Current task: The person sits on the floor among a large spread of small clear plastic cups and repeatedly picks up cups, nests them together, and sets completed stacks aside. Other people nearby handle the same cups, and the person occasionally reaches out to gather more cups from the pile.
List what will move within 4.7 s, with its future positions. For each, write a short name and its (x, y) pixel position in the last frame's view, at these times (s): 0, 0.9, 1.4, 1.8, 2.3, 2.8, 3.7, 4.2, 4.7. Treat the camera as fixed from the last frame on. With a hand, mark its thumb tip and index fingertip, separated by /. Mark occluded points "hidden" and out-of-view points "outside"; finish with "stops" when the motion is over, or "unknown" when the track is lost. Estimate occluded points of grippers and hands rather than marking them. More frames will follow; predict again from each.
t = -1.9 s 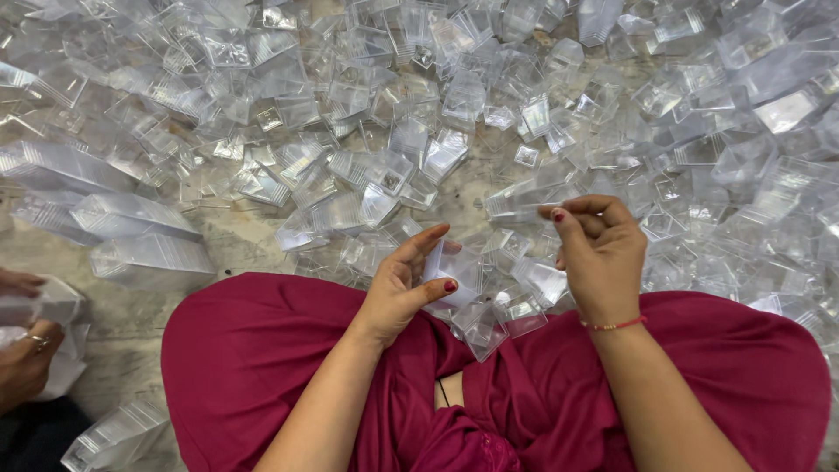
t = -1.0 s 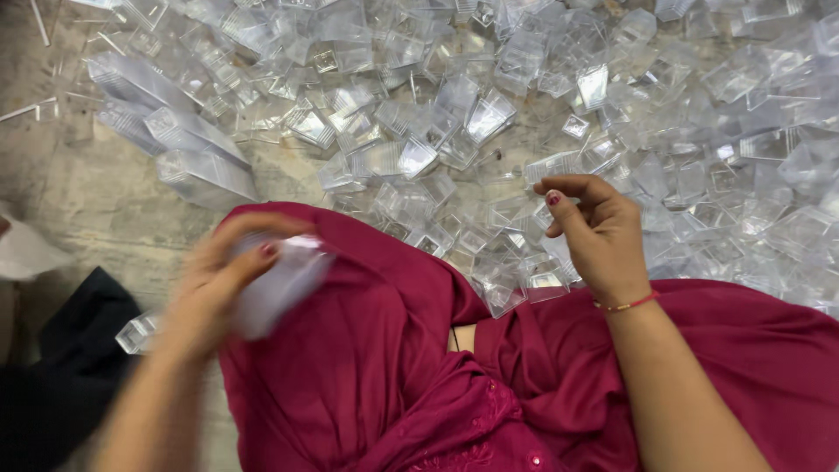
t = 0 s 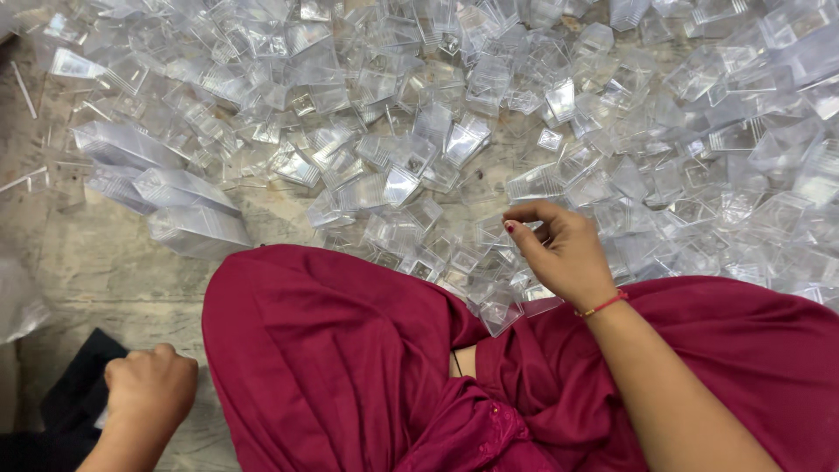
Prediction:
clear plastic cup: (498, 241) (470, 263) (437, 265) (450, 262) (463, 261) (469, 254) (468, 263) (464, 255) (444, 256)
clear ribbed plastic cup: (535, 184) (535, 184) (535, 184) (529, 193) (502, 253) (493, 238) (479, 249) (486, 236) (511, 223)
left hand: (180, 374)/(176, 377) (191, 308)/(180, 287) (442, 257)/(447, 231) (460, 260)/(459, 225) (479, 273)/(483, 237) (485, 270)/(479, 235) (488, 273)/(479, 243) (483, 267)/(483, 230) (439, 242)/(460, 208)
right hand: (513, 228)/(510, 219) (484, 254)/(483, 247) (550, 189)/(554, 184) (537, 192)/(548, 184) (530, 261)/(523, 245) (525, 257)/(517, 244) (514, 272)/(507, 263) (517, 268)/(505, 258) (544, 231)/(536, 221)

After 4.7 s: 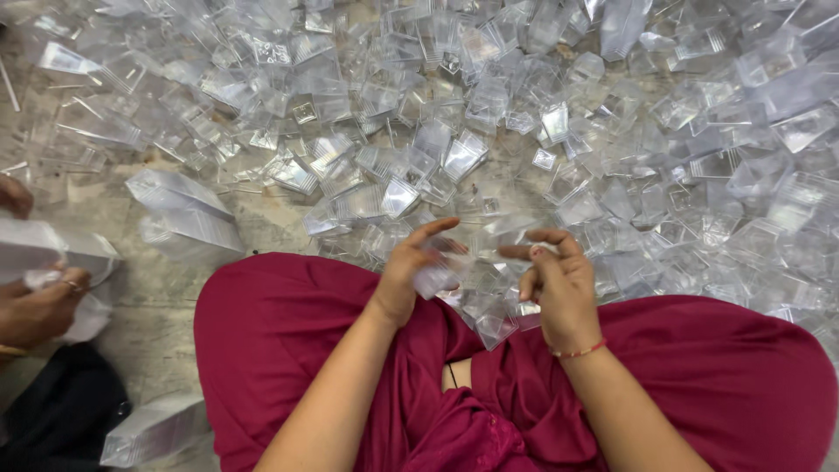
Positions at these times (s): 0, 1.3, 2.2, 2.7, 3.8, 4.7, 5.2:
clear ribbed plastic cup: (509, 239) (501, 249) (448, 283) (457, 269) (446, 238) (439, 273) hidden
short stack of clear ribbed cups: hidden hidden (470, 151) (470, 151) (470, 151) (505, 197) (477, 238)
left hand: (435, 255)/(455, 222) (186, 375)/(166, 363) (461, 263)/(464, 234) (459, 234)/(474, 237) (459, 227)/(463, 203) (448, 255)/(455, 229) (463, 252)/(452, 213)
right hand: (537, 247)/(529, 238) (530, 241)/(520, 231) (487, 307)/(471, 268) (471, 186)/(471, 170) (564, 224)/(551, 212) (504, 233)/(500, 186) (485, 245)/(473, 235)

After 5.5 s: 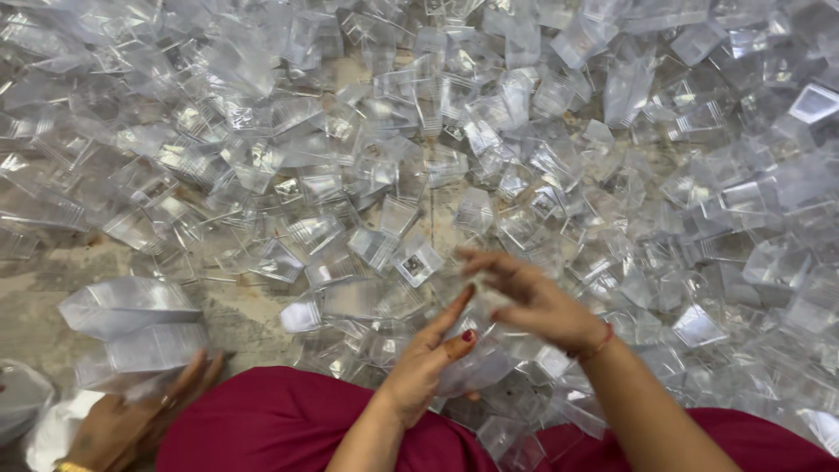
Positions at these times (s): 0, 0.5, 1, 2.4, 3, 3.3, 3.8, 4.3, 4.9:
short stack of clear ribbed cups: (475, 367) (470, 334) (495, 360) (570, 441) (577, 458) (587, 465) (560, 467) (520, 467) (461, 397)
clear plastic cup: hidden hidden (596, 335) (425, 377) (429, 377) (429, 386) (429, 368) (435, 378) (415, 340)
left hand: (471, 336)/(473, 293) (454, 325)/(478, 282) (469, 342)/(487, 290) (428, 366)/(429, 319) (432, 381)/(434, 317) (423, 383)/(443, 327) (436, 363)/(444, 320) (436, 354)/(445, 327) (387, 304)/(408, 290)
right hand: (490, 313)/(466, 277) (483, 231)/(509, 195) (657, 338)/(634, 321) (549, 342)/(548, 315) (551, 349)/(523, 349) (558, 347)/(529, 348) (534, 360)/(504, 357) (500, 380)/(477, 360) (471, 395)/(476, 343)

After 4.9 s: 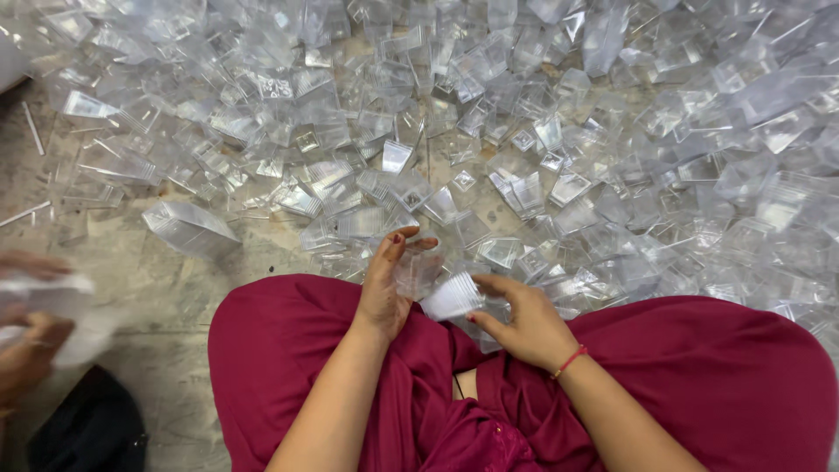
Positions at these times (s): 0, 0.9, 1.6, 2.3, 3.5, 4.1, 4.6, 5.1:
short stack of clear ribbed cups: (452, 298) (456, 283) (387, 271) (430, 294) (446, 307) (463, 333) (478, 292) (484, 300)
clear plastic cup: (419, 271) outside hidden hidden hidden hidden hidden hidden
clear plastic cup: hidden hidden hidden hidden (530, 258) (493, 327) hidden hidden
left hand: (393, 237)/(413, 230) (466, 296)/(464, 254) (352, 230)/(395, 236) (407, 247)/(439, 257) (423, 258)/(465, 278) (482, 316)/(498, 295) (477, 324)/(477, 269) (466, 289)/(485, 297)
right hand: (470, 317)/(475, 274) outside outside (627, 320)/(641, 308) (570, 266)/(555, 246) (498, 336)/(493, 347) (521, 301)/(498, 287) (535, 285)/(504, 284)

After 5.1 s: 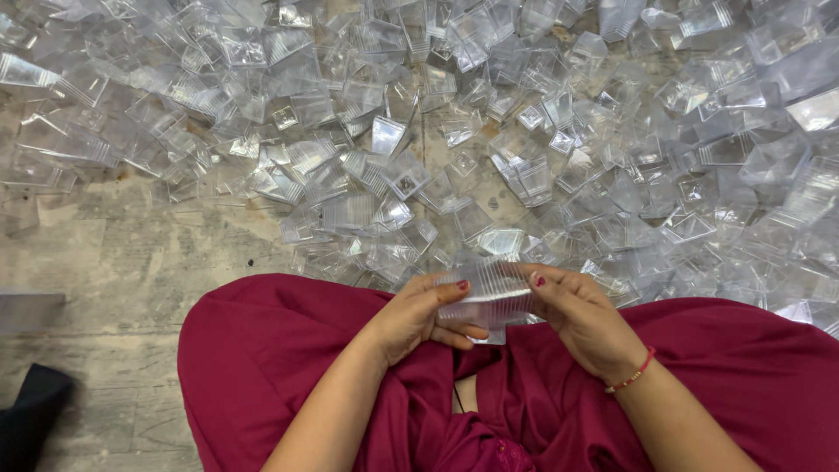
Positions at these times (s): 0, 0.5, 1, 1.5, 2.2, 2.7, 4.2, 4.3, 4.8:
left hand: (464, 282)/(483, 287) (478, 308)/(476, 246) (487, 308)/(479, 258) (483, 302)/(483, 267) (484, 299)/(480, 262) (487, 303)/(480, 267) (487, 303)/(479, 263) (481, 299)/(477, 258) (484, 299)/(475, 255)
right hand: (539, 278)/(504, 274) (554, 267)/(515, 269) (502, 320)/(489, 302) (533, 285)/(523, 276) (516, 300)/(507, 290) (511, 308)/(506, 308) (507, 308)/(490, 301) stops

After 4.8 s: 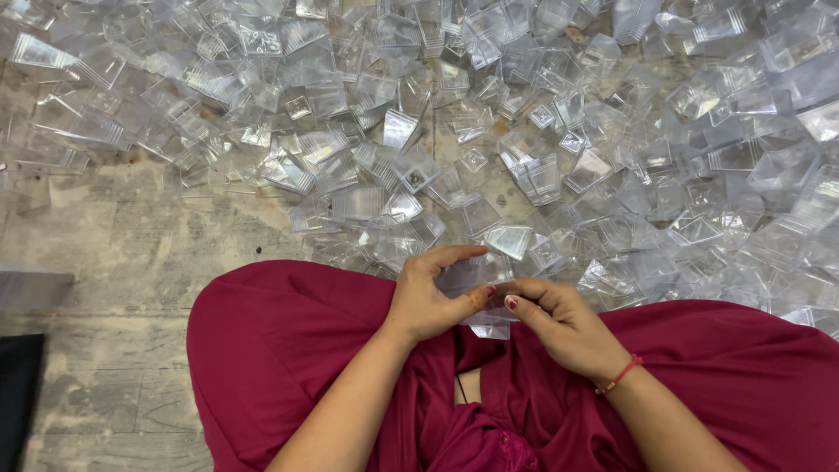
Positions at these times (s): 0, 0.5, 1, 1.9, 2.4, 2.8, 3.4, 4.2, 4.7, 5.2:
short stack of clear ribbed cups: (473, 281) (470, 280) (360, 287) hidden hidden hidden hidden hidden hidden hidden
clear plastic cup: hidden (505, 287) (525, 244) (493, 289) (437, 264) (436, 242) (481, 291) (476, 284) stops
clear plastic cup: hidden hidden hidden hidden (451, 185) (439, 182) (536, 290) (495, 286) (536, 282) (555, 269)
left hand: (489, 295)/(482, 251) (483, 292)/(481, 249) (313, 260)/(362, 232) (375, 316)/(367, 273) (403, 236)/(429, 232) (457, 232)/(434, 215) (500, 301)/(506, 263) (496, 299)/(491, 256) (495, 297)/(488, 259) (499, 314)/(492, 247)
right hand: (513, 304)/(492, 295) (518, 295)/(492, 293) (568, 249)/(554, 243) (524, 277)/(508, 281) (487, 222)/(487, 203) (449, 176)/(457, 175) (566, 294)/(540, 287) (509, 303)/(491, 296) (556, 281)/(544, 276) (586, 274)/(577, 266)

